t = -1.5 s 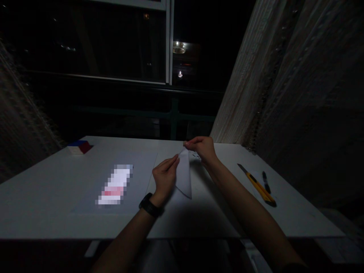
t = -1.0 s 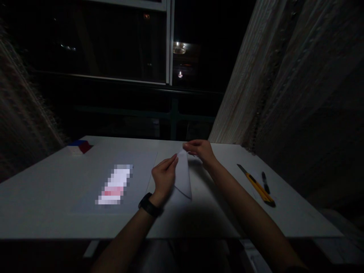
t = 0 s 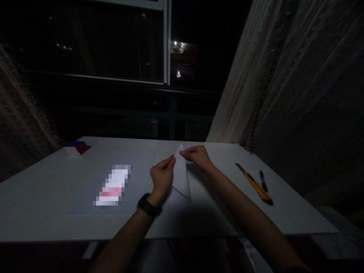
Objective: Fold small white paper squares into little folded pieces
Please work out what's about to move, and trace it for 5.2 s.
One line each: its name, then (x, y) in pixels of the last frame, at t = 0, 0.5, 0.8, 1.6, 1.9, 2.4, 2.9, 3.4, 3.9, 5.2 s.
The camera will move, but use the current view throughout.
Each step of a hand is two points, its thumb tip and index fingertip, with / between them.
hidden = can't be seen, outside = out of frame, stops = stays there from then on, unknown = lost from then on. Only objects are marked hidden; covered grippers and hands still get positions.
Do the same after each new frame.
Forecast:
white paper sheet: (181, 174) (182, 172) (183, 173) (183, 174) (182, 174) (182, 177) (181, 180) (179, 187) (183, 191) (185, 191)
left hand: (175, 160)/(174, 156) (177, 160)/(175, 155) (176, 160)/(174, 155) (176, 160)/(175, 156) (177, 161)/(175, 156) (182, 162)/(181, 158) (181, 162)/(181, 167) (178, 160)/(179, 163) stops
right hand: (180, 152)/(182, 155) (182, 153)/(183, 159) (182, 154)/(183, 162) (183, 159)/(184, 167) (185, 163)/(186, 170) (187, 168)/(191, 176) (188, 174)/(193, 184) (190, 185)/(197, 197) (210, 181)/(206, 186) (220, 197)/(218, 205)

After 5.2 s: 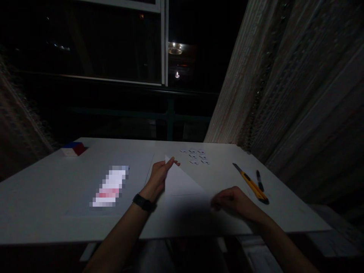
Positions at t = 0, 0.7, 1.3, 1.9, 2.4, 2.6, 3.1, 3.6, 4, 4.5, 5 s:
white paper sheet: (181, 191) (198, 205) (203, 202) (204, 204) (199, 204) (195, 178) (189, 162) (190, 179) (190, 182) (190, 181) (190, 179)
left hand: (176, 159)/(177, 163) (194, 188)/(187, 193) (188, 192)/(184, 197) (184, 183)/(185, 188) (189, 195)/(182, 195) (183, 174)/(180, 175) (178, 162)/(180, 164) (180, 172)/(179, 175) (181, 178)/(179, 178) (178, 175)/(179, 173) (176, 166)/(179, 166)
right hand: (216, 197)/(214, 204) (201, 194)/(199, 194) (204, 186)/(205, 186) (208, 189)/(209, 189) (213, 176)/(215, 178) (219, 154)/(212, 153) (192, 164)/(193, 155) (195, 179)/(191, 170) (195, 182)/(190, 170) (196, 180)/(190, 169) (194, 174)/(190, 167)

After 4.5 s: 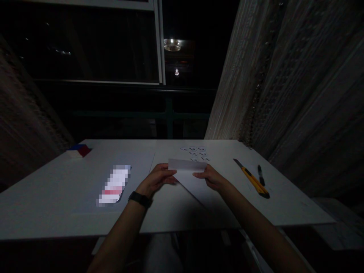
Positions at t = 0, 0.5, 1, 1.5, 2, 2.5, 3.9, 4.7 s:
white paper sheet: (189, 177) (190, 176) (172, 164) (187, 167) (188, 167) (188, 167) (185, 163) (189, 171)
left hand: (178, 173)/(178, 170) (175, 163)/(179, 164) (171, 158)/(169, 162) (186, 165)/(189, 162) (183, 169)/(185, 167) (181, 168)/(184, 165) (185, 167)/(184, 169) (181, 170)/(187, 167)
right hand: (195, 177)/(190, 166) (193, 170)/(190, 164) (187, 183)/(184, 164) (192, 163)/(188, 159) (192, 162)/(190, 160) (193, 163)/(191, 161) (185, 166)/(186, 167) (195, 168)/(192, 165)

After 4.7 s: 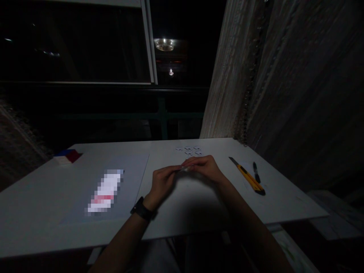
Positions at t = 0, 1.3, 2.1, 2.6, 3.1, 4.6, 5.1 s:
white paper sheet: (183, 172) (182, 171) (181, 180) (176, 177) (177, 179) stops
left hand: (176, 172)/(182, 168) (179, 172)/(183, 170) (182, 170)/(182, 176) (172, 164)/(180, 172) (178, 171)/(181, 175) (171, 162)/(174, 174) (176, 169)/(175, 175)
right hand: (189, 170)/(186, 167) (188, 164)/(187, 165) (183, 163)/(188, 172) unknown

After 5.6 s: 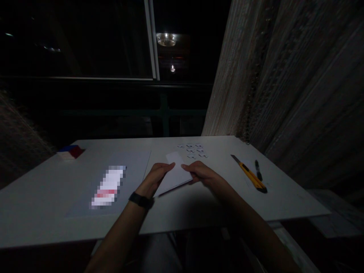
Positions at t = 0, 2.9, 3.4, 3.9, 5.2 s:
right hand: (181, 166)/(186, 175) (181, 167)/(184, 173) (181, 170)/(182, 172) (181, 170)/(179, 173) (181, 165)/(187, 176)

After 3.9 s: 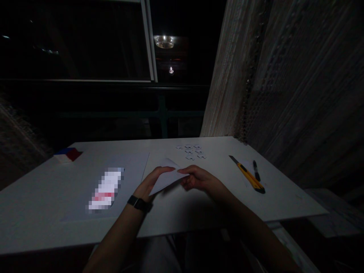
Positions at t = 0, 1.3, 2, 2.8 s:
white paper sheet: (169, 177) (168, 175) (178, 166) (179, 168)
left hand: (174, 169)/(176, 174) (174, 166)/(172, 170) (173, 169)/(178, 164) (172, 169)/(178, 166)
right hand: (179, 172)/(177, 175) (179, 167)/(185, 177) (186, 163)/(182, 163) (187, 164)/(182, 165)

